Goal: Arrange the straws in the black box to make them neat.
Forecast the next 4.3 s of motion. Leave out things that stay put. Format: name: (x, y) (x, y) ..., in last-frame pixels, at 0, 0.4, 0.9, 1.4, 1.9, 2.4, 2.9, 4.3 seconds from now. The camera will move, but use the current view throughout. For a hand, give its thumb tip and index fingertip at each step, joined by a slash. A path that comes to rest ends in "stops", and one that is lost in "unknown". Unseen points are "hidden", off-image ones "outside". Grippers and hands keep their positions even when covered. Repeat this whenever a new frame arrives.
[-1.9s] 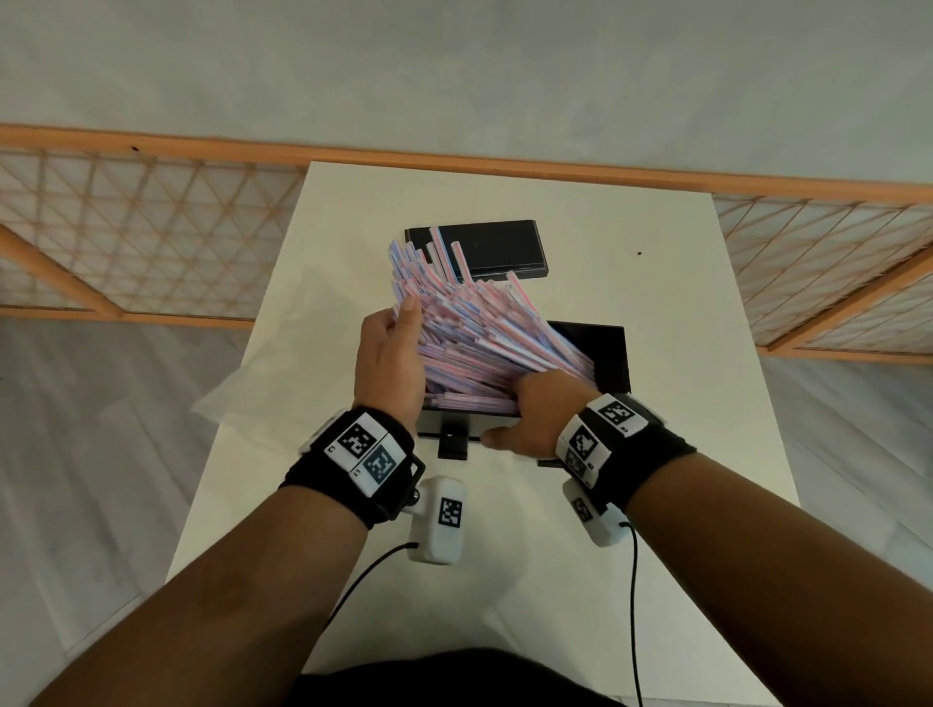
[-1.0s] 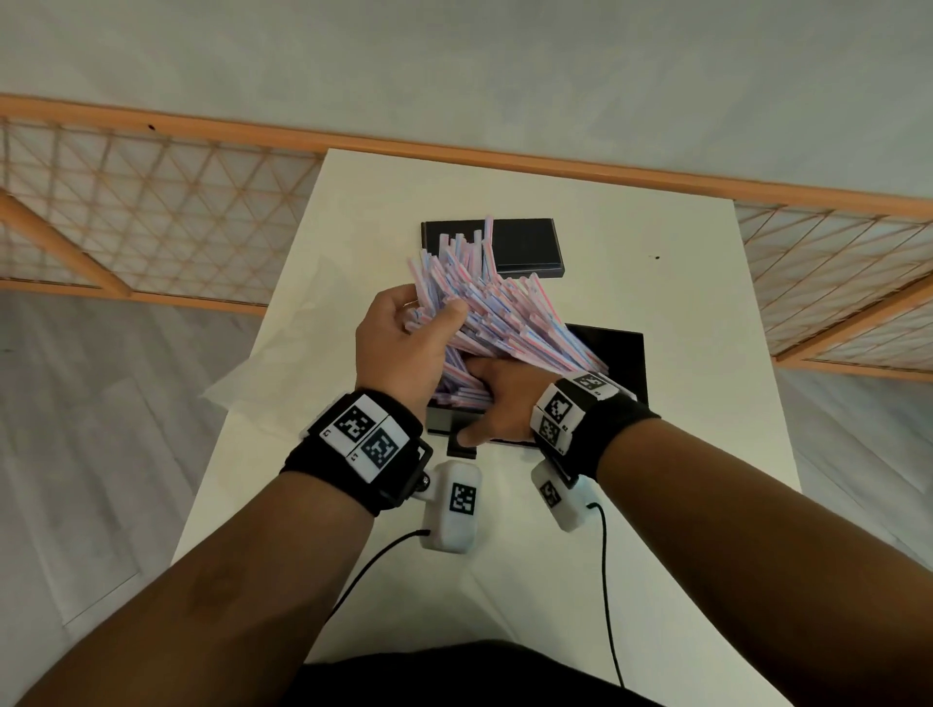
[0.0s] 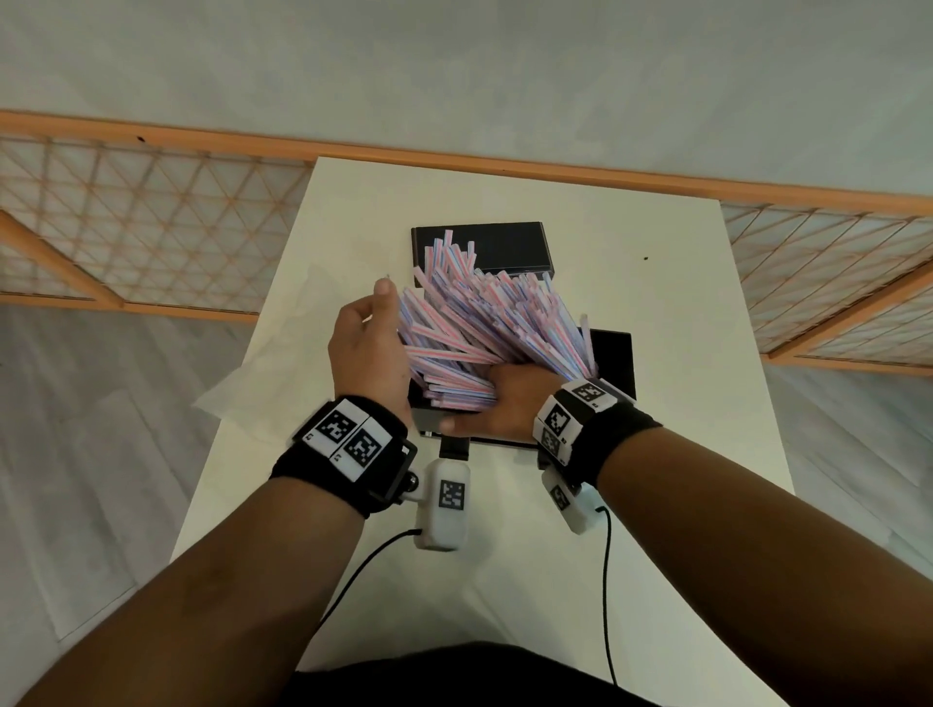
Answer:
left hand: (382, 273)/(397, 299) (443, 297)/(410, 331) (435, 304)/(417, 329) (425, 299)/(412, 351) (433, 319)/(439, 349) (473, 308)/(470, 360) (418, 291)/(395, 330) (456, 317)/(436, 327)
right hand: (438, 426)/(457, 361) (465, 431)/(489, 390) (510, 416)/(535, 404) (472, 408)/(492, 381) (478, 417)/(507, 389) (461, 417)/(492, 375) (529, 415)/(545, 385) (458, 440)/(484, 405)

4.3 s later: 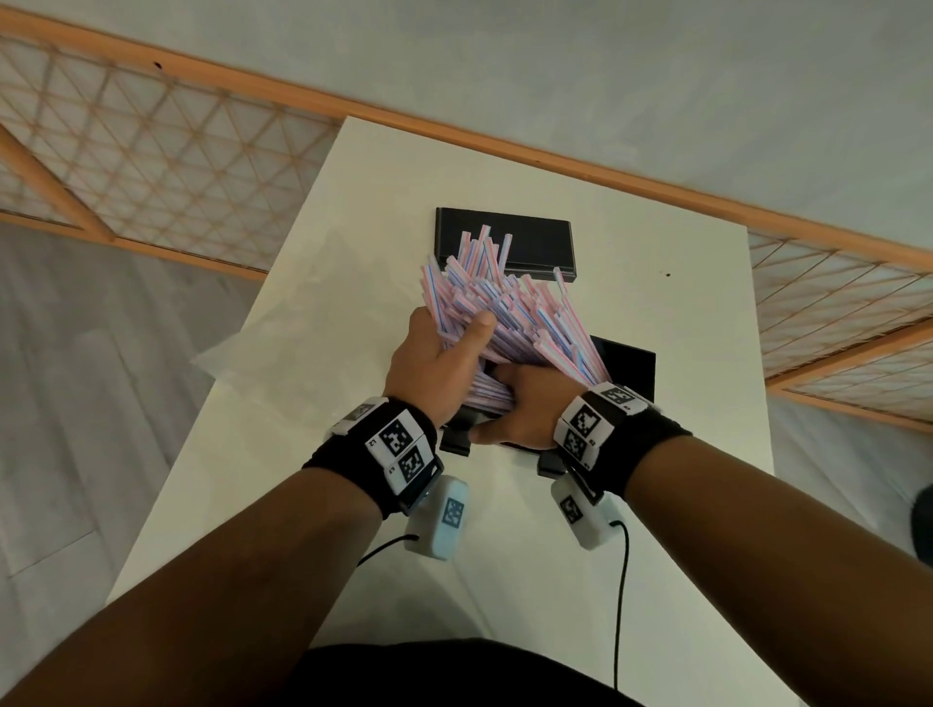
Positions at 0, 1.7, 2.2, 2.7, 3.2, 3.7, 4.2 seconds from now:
bunch of pink and blue striped straws: (506, 318) (501, 330) (495, 341) (495, 340) (480, 342) (481, 338) (491, 343)
left hand: (486, 311)/(460, 318) (398, 243)/(409, 270) (413, 264)/(425, 271) (418, 273)/(412, 274) (414, 255)/(427, 264) (397, 245)/(400, 275) (473, 248)/(446, 235)
right hand: (467, 437)/(494, 403) (471, 437)/(494, 378) (553, 413)/(563, 380) (536, 412)/(597, 373) (497, 401)/(535, 362) (493, 393)/(552, 344) (496, 398)/(544, 338)

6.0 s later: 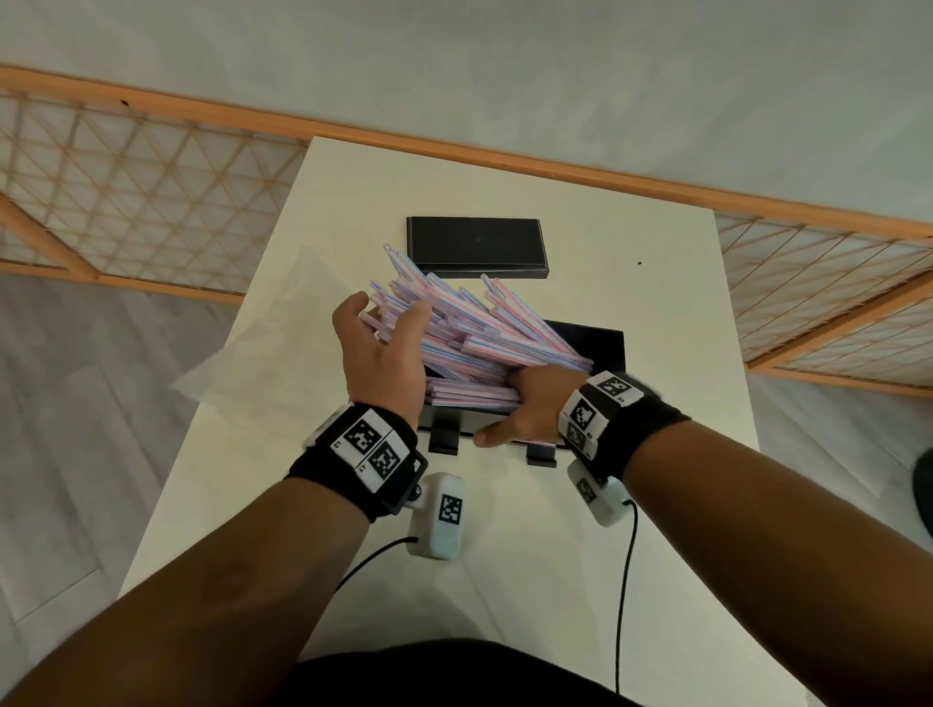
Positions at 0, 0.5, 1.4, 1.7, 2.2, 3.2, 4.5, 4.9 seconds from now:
left hand: (427, 300)/(378, 297) (451, 321)/(386, 316) (466, 328)/(410, 320) (443, 345)/(369, 326) (410, 281)/(380, 292) (400, 302)/(362, 308) (423, 308)/(390, 309) (389, 302)/(386, 332)
right hand: (468, 437)/(496, 400) (468, 449)/(495, 406) (468, 451)/(489, 415) (495, 434)/(501, 399) (450, 438)/(458, 393) (448, 439)/(504, 393) (434, 436)/(468, 391) (417, 421)/(446, 372)

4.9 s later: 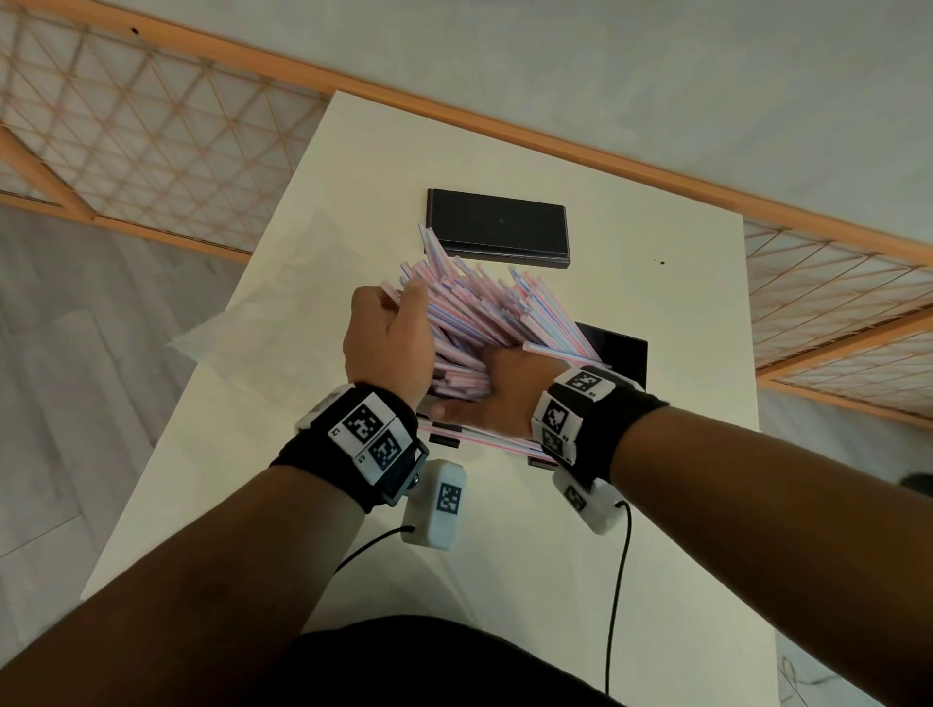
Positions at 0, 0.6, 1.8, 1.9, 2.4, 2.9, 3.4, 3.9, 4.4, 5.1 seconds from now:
bunch of pink and blue striped straws: (483, 316) (482, 316) (498, 311) (499, 311) (500, 344) (492, 328) (488, 324) (490, 314) (489, 316) (493, 309)
left hand: (412, 279)/(405, 310) (403, 256)/(404, 311) (475, 302)/(421, 304) (472, 298)/(420, 308) (463, 310)/(429, 316) (465, 300)/(428, 313) (455, 306)/(423, 325) (465, 313)/(428, 326) (434, 288)/(411, 303) (410, 253)/(400, 243)
right hand: (430, 407)/(460, 357) (440, 420)/(481, 390) (433, 381)/(440, 352) (433, 400)/(440, 356) (535, 444)/(551, 396) (488, 432)/(485, 366) (482, 430)/(512, 399) (466, 436)/(500, 375) (477, 429)/(505, 384) (464, 444)/(462, 354)

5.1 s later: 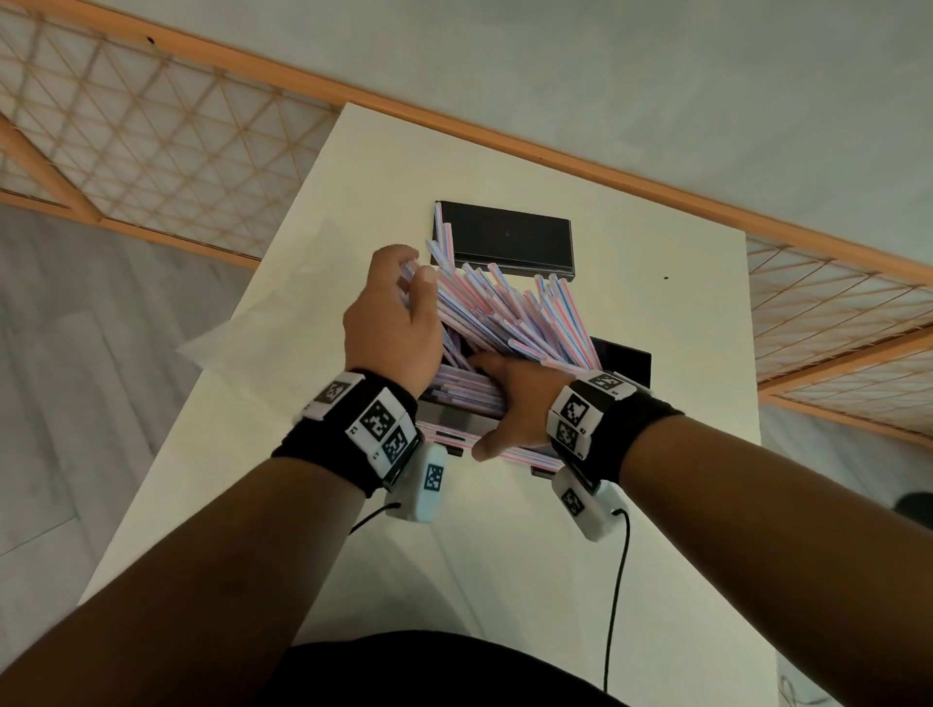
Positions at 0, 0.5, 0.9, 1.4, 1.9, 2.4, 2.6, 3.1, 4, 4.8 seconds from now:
bunch of pink and blue striped straws: (500, 322) (501, 319) (501, 321) (497, 324) (502, 321) (514, 324) (515, 331) (512, 349) (521, 366) (521, 366)
left hand: (420, 265)/(410, 256) (412, 273)/(410, 313) (422, 275)/(403, 278) (392, 292)/(407, 295) (391, 285)/(395, 308) (464, 292)/(433, 318) (508, 318)/(459, 311) (454, 218)/(414, 214) (477, 145)/(492, 165) (532, 37)/outside
right hand: (469, 456)/(467, 365) (454, 440)/(482, 377) (450, 428)/(468, 371) (451, 429)/(480, 393) (451, 425)/(493, 395) (456, 421)/(501, 358) (481, 429)/(487, 362) (540, 430)/(557, 393) (592, 317)/(610, 297) (481, 274)/(537, 194)

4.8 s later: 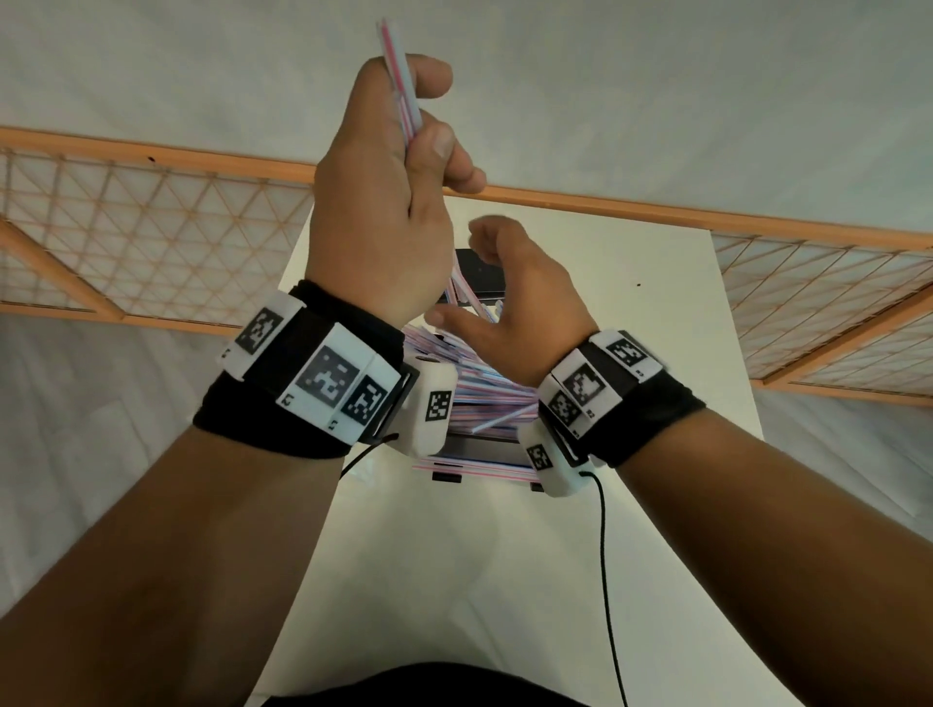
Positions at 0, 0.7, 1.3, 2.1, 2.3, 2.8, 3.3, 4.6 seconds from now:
bunch of pink and blue striped straws: (474, 389) (474, 389) (474, 378) (501, 385) (512, 387) (500, 386) (488, 383) (484, 386)
left hand: (412, 123)/(434, 81) (544, 256)/(525, 305) (404, 301)/(389, 326) (541, 313)/(500, 260) (547, 315)/(539, 314) (488, 367)/(484, 372) (489, 331)/(455, 275) (449, 321)/(411, 290)
right hand: (429, 309)/(470, 233) (500, 340)/(524, 375) (491, 412)/(537, 381) (499, 404)/(515, 381) (502, 403)/(516, 387) (509, 401)/(535, 366) (490, 404)/(510, 368) (474, 431)/(514, 367)

